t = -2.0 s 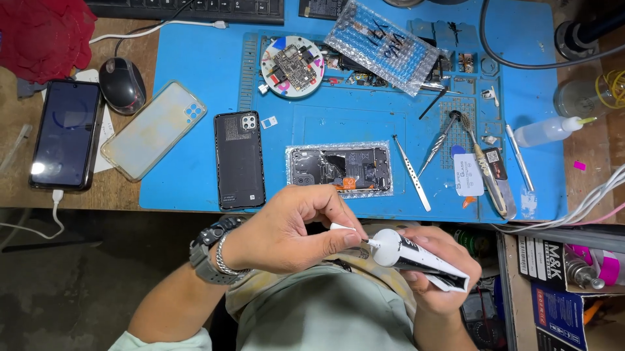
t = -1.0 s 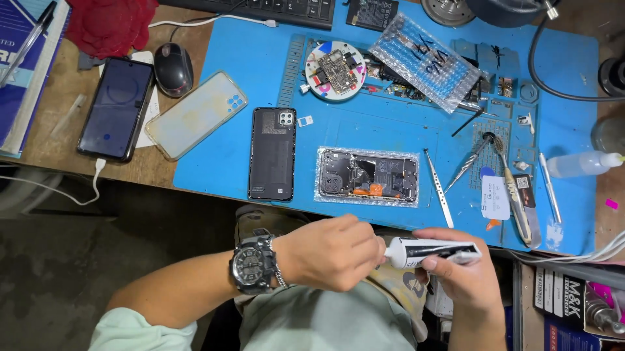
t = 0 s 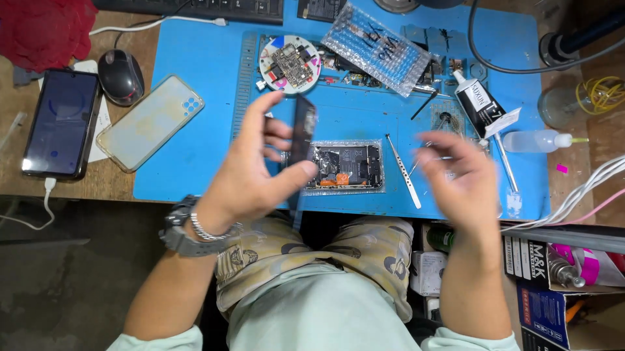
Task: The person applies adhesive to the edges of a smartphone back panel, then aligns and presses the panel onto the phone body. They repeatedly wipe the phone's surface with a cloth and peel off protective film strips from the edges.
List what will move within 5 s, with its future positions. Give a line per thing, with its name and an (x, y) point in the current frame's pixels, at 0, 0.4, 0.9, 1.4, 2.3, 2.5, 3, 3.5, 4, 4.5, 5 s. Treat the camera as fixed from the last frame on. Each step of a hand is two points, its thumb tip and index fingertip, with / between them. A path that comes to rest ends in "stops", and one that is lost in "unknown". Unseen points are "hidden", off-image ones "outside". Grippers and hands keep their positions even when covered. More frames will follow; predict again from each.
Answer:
lilac phone back panel with black inner side: (301, 156) (365, 147) (421, 133) (363, 160) (330, 169) (329, 168) (329, 167) (329, 167) (328, 167) (334, 167) (342, 167)
left hand: (311, 168)/(281, 95) (373, 178)/(337, 92) (337, 182)/(336, 163) (282, 157)/(292, 137) (288, 193)/(292, 156) (287, 193)/(291, 157) (289, 192)/(291, 157) (291, 190)/(292, 157) (297, 189)/(293, 159) (304, 187)/(298, 161) (323, 189)/(321, 149)
right hand: (423, 156)/(420, 138) (371, 204)/(369, 168) (417, 182)/(428, 142) (386, 189)/(377, 152) (356, 194)/(346, 161) (356, 192)/(346, 161) (356, 189)/(345, 161) (354, 189)/(347, 160) (353, 188)/(343, 163) (370, 185)/(361, 157) (371, 188)/(357, 156)

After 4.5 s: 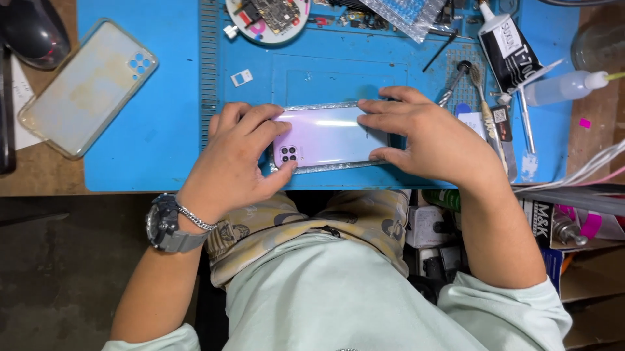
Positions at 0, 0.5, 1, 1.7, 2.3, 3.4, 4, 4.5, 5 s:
smartphone body with black screen: hidden hidden hidden hidden (334, 146) (383, 222) (370, 186) (353, 180) (348, 190)
left hand: (296, 164)/(286, 132) (318, 165)/(314, 116) (329, 166)/(317, 114) (325, 164)/(315, 111) (330, 150)/(324, 124) (383, 234)/(368, 234) (304, 194)/(303, 151) (349, 206)/(342, 181) (329, 217)/(344, 176)
right hand: (373, 156)/(362, 122) (373, 159)/(357, 121) (355, 162)/(348, 115) (376, 157)/(374, 112) (378, 141)/(380, 131) (418, 238)/(376, 225) (383, 221)/(379, 212) (359, 220)/(350, 205) (401, 221)/(377, 256)

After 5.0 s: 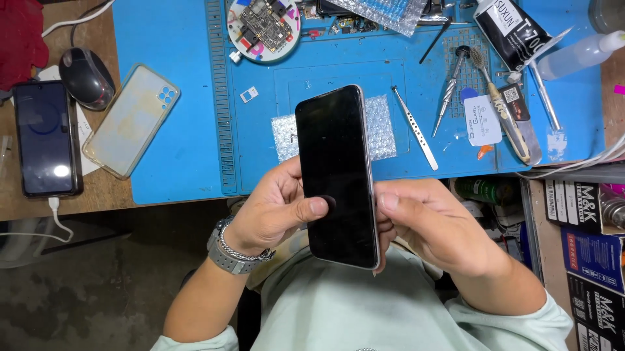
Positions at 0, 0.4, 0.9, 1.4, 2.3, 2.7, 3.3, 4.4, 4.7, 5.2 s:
smartphone body with black screen: (337, 176) (336, 188) (332, 183) (326, 201) (328, 202) (369, 146) (335, 150) (342, 137) stops
left hand: (324, 204)/(340, 167) (321, 216)/(332, 186) (326, 222)/(327, 198) (317, 211)/(320, 173) (312, 197)/(302, 197) (174, 227)/(188, 226) (184, 190)/(186, 178) (193, 192)/(197, 191) (197, 193)/(200, 193) (201, 186)/(205, 198)
right hand: (383, 199)/(369, 236) (387, 216)/(351, 248) (345, 240)/(353, 242) (350, 233)/(392, 248) (338, 236)/(336, 217) (368, 189)/(363, 144) (343, 187)/(344, 172) (348, 173)/(347, 154) (345, 175)/(342, 153) (349, 175)/(349, 165)

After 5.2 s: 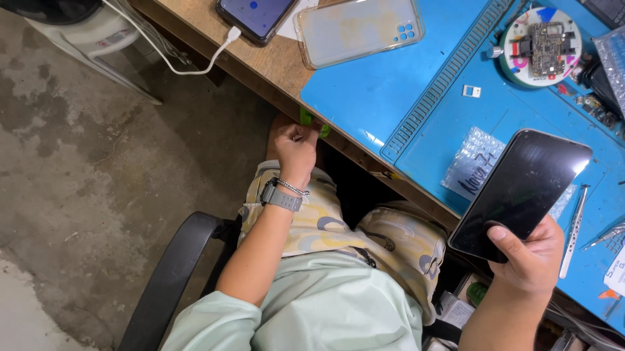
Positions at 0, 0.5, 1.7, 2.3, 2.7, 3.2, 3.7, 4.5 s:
smartphone body with black screen: (520, 195) (517, 196) (361, 243) (370, 236) (376, 230) (373, 216) (376, 211) (372, 214)
small clear tape strip: hidden hidden (377, 213) (397, 212) (405, 209) (394, 241) stops
left hand: (316, 128)/(312, 140) (312, 134)/(302, 145) (361, 255)/(377, 221) (385, 253)/(387, 243) (395, 241)/(390, 235) (383, 231)/(369, 184) (383, 227)/(364, 183) (380, 232)/(359, 185)
right hand: (496, 227)/(502, 219) (493, 228)/(502, 219) (373, 286)/(383, 251) (398, 224)/(407, 215) (408, 216)/(413, 210) (396, 249)/(401, 249) stops

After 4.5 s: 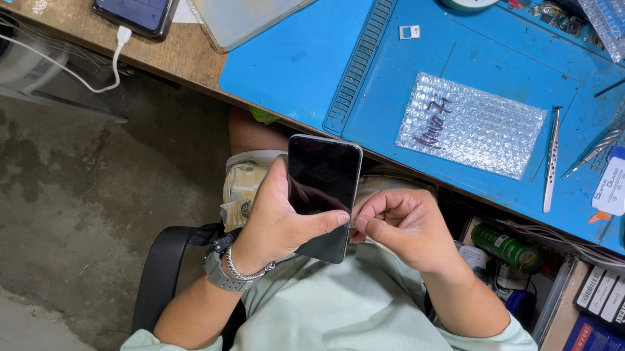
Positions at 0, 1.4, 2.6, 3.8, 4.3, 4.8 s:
lilac phone back panel with black inner side: hidden hidden (313, 279) (296, 262) hidden hidden
smartphone body with black screen: (323, 198) (323, 210) (313, 283) (296, 267) (381, 192) (408, 190)
small clear tape strip: (352, 220) (355, 231) (364, 270) hidden hidden hidden
left hand: (334, 216)/(305, 169) (343, 221)/(340, 169) (343, 288)/(359, 281) (303, 273)/(331, 262) (219, 143)/(239, 127) (261, 108)/(261, 117)
right hand: (355, 226)/(360, 229) (364, 236)/(367, 237) (379, 275)/(371, 265) (347, 280)/(342, 243) (382, 232)/(377, 218) (407, 231)/(403, 216)

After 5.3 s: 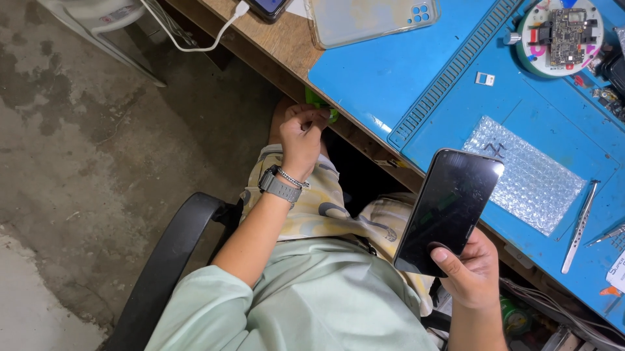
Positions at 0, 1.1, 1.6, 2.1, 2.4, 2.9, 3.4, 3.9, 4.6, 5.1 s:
smartphone body with black screen: (448, 213) (440, 210) (442, 219) (433, 221) (384, 235) (373, 237) (376, 237) (385, 224) (384, 207) (382, 205)
small clear tape strip: hidden hidden hidden hidden (356, 155) (401, 196) (404, 192) (445, 210) (401, 222) (404, 224)
left hand: (325, 115)/(329, 115) (325, 116)/(325, 126) (329, 109)/(325, 126) (331, 169)/(332, 176) (350, 214)/(356, 160) (381, 270)/(398, 236) (379, 261)/(376, 252) (389, 244)/(404, 194) (389, 221)/(388, 182) (390, 214)/(387, 177)
right hand: (439, 249)/(437, 240) (432, 246)/(430, 234) (436, 255)/(432, 239) (433, 254)/(426, 239) (412, 250)/(403, 224) (461, 222)/(465, 193) (407, 203)/(419, 197) (464, 215)/(466, 210) (409, 231)/(411, 223) (414, 242)/(421, 228)

